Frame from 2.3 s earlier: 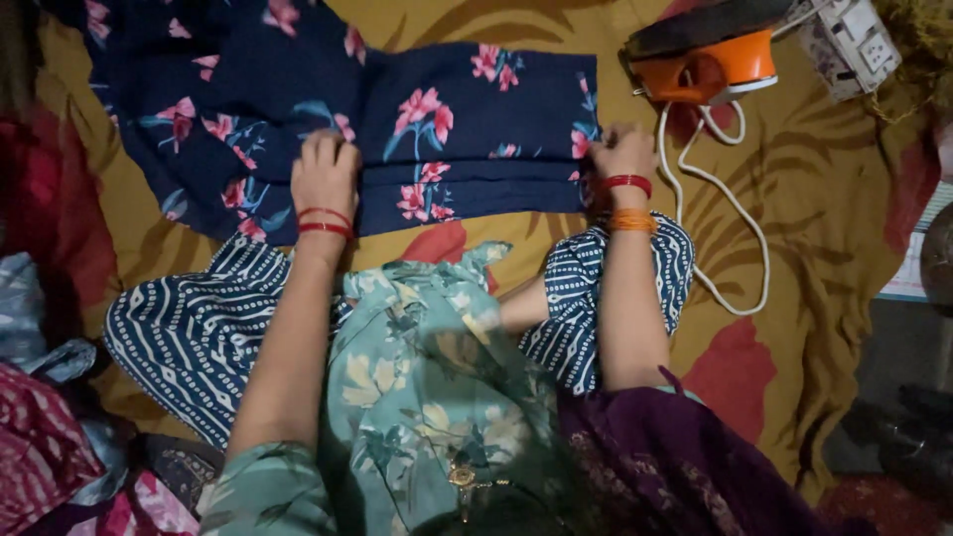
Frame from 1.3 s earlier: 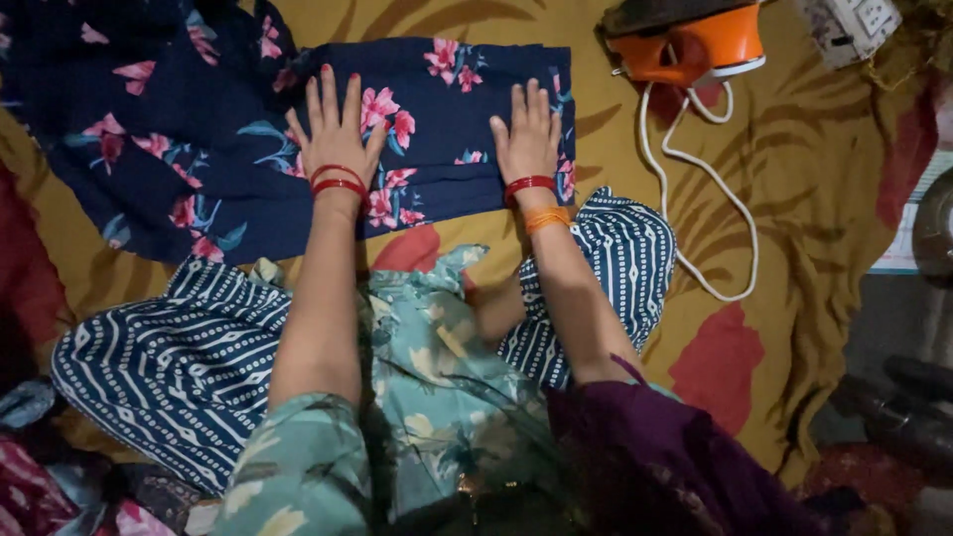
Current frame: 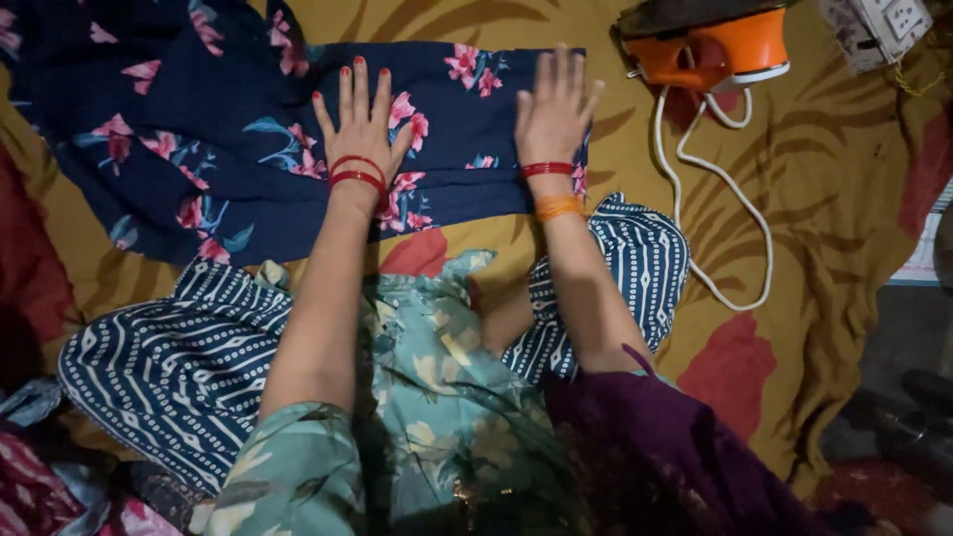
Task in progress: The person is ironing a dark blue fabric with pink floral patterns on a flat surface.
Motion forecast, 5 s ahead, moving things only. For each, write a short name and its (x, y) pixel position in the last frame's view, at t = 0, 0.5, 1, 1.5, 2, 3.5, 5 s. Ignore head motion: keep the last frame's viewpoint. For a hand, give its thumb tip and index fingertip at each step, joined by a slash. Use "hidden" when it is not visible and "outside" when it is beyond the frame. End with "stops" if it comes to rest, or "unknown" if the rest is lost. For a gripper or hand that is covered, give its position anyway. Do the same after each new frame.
dark blue garment with pink floral print: (283, 137) (283, 137) (283, 137) (283, 137) (270, 143) (275, 180) (393, 102)
left hand: (413, 128)/(384, 70) (403, 135)/(369, 76) (366, 185)/(331, 130) (359, 215)/(319, 167) (349, 206)/(320, 168) (322, 255)/(329, 235) outside
right hand: (520, 92)/(549, 50) (491, 113)/(522, 64) (503, 125)/(529, 82) (492, 179)/(497, 138) (498, 177)/(497, 142) (462, 261)/(456, 251) (577, 31)/(589, 39)

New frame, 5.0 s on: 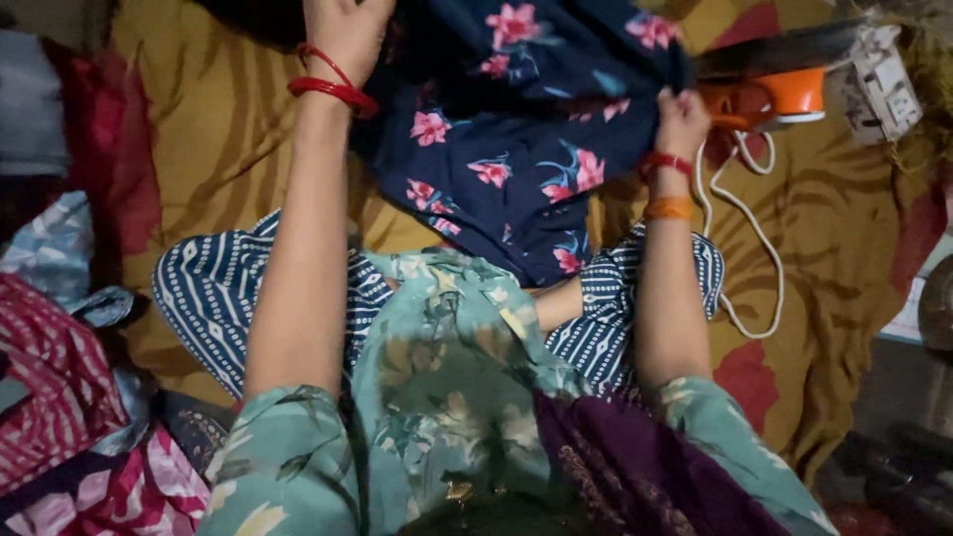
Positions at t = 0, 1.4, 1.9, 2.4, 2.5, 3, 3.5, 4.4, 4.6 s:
dark blue garment with pink floral print: (499, 127) (517, 146) (515, 119) (501, 126) (504, 133) (487, 137) (483, 147) (488, 151) (489, 154)
left hand: outside (417, 158)/(359, 136) (443, 147)/(435, 137) (357, 188)/(353, 168) (363, 185)/(363, 170) (397, 213)/(341, 159) (343, 191)/(323, 144) (417, 191)/(416, 172) (410, 207)/(409, 158)
right hand: (657, 95)/(666, 103) (618, 123)/(648, 97) (611, 147)/(621, 134) (647, 183)/(653, 163) (632, 180)/(638, 152) (555, 222)/(572, 164) (612, 214)/(616, 172) (602, 176)/(609, 171) (559, 207)/(568, 202)

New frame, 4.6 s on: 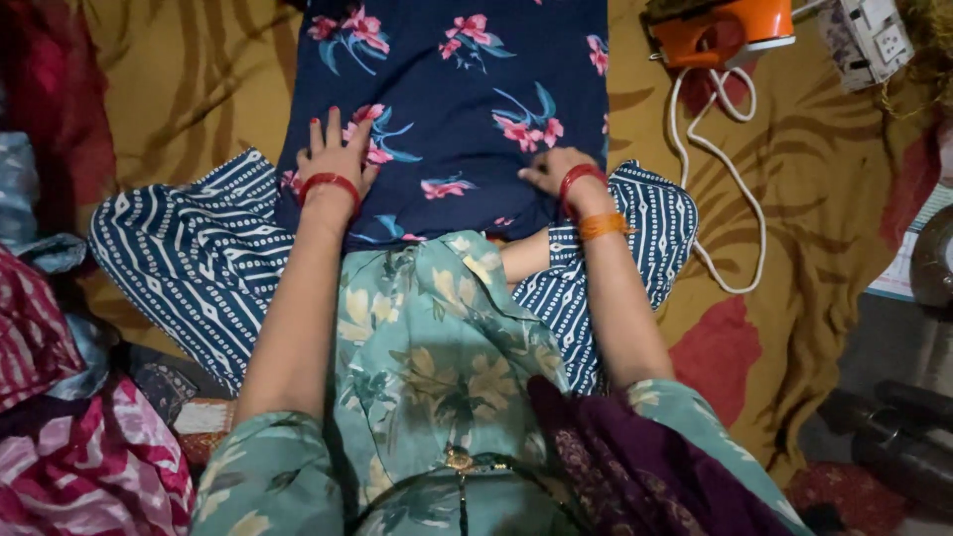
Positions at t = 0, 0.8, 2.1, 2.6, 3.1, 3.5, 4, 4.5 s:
dark blue garment with pink floral print: (451, 112) (459, 88) (449, 86) (464, 73) (437, 76) stops
left hand: (372, 168)/(369, 117) outside (427, 82)/(425, 64) outside outside (338, 33)/outside (378, 106)/(353, 53) (391, 148)/(385, 100)
right hand: (525, 166)/(536, 162) (534, 57)/(539, 51) unknown

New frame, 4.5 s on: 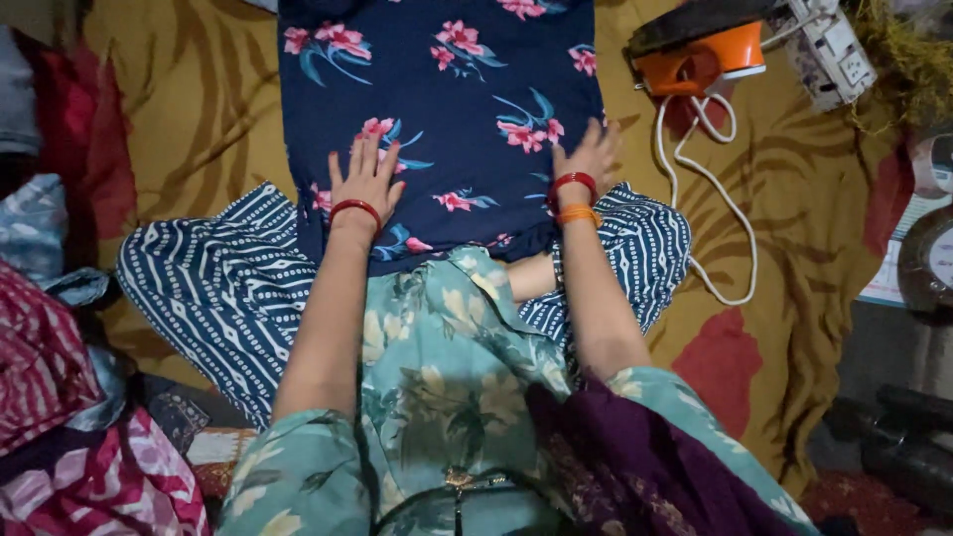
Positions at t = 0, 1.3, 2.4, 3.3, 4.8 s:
left hand: (401, 187)/(395, 144) (297, 129)/(268, 100) (330, 45)/(313, 12) (403, 95)/(387, 55) (370, 82)/(347, 34)
right hand: (551, 145)/(589, 113) (498, 152)/(508, 112) (429, 128)/(430, 85) (447, 99)/(446, 55) (437, 108)/(449, 61)

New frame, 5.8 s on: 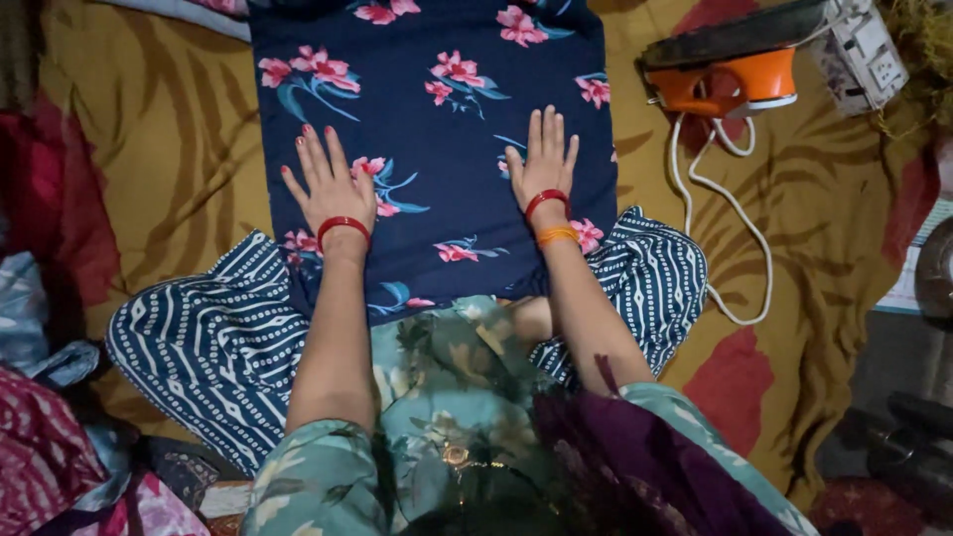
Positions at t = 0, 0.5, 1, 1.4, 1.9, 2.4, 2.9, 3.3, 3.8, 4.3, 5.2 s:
dark blue garment with pink floral print: (435, 146) (435, 146) (449, 130) (452, 127) (453, 136) (454, 130) (450, 133) (453, 137) (451, 140) (451, 135) (441, 139)
left hand: (360, 167)/(326, 128) (362, 179)/(329, 136) (362, 186)/(331, 148) (364, 185)/(332, 149) (364, 189)/(331, 152) (340, 180)/(314, 148) (309, 177)/(277, 165) (289, 180)/(270, 150) (288, 187)/(266, 144) (412, 167)/(369, 119) (408, 168)/(363, 121)
right hand: (508, 149)/(536, 110) (602, 133)/(626, 117) (588, 132)/(584, 123) (574, 120)/(589, 116) (581, 134)/(573, 119) (616, 129)/(618, 121) (589, 127)/(591, 130) (607, 131)/(607, 134) (614, 140)/(628, 130) (594, 100)/(605, 84) (601, 93)/(612, 71)

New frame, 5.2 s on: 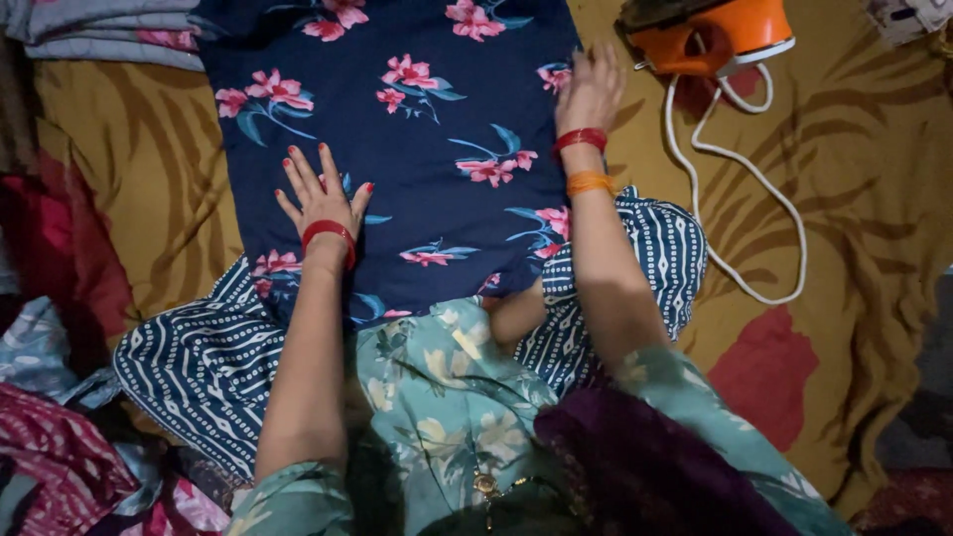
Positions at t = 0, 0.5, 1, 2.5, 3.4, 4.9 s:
left hand: (370, 186)/(319, 145) (442, 229)/(425, 178) (353, 199)/(313, 161) (417, 153)/(397, 114) (383, 128)/(326, 49) (359, 177)/(309, 146)
right hand: (569, 77)/(577, 52) (528, 100)/(552, 54) (494, 189)/(493, 144) (460, 164)/(455, 123) (470, 29)/outside (478, 134)/(509, 86)

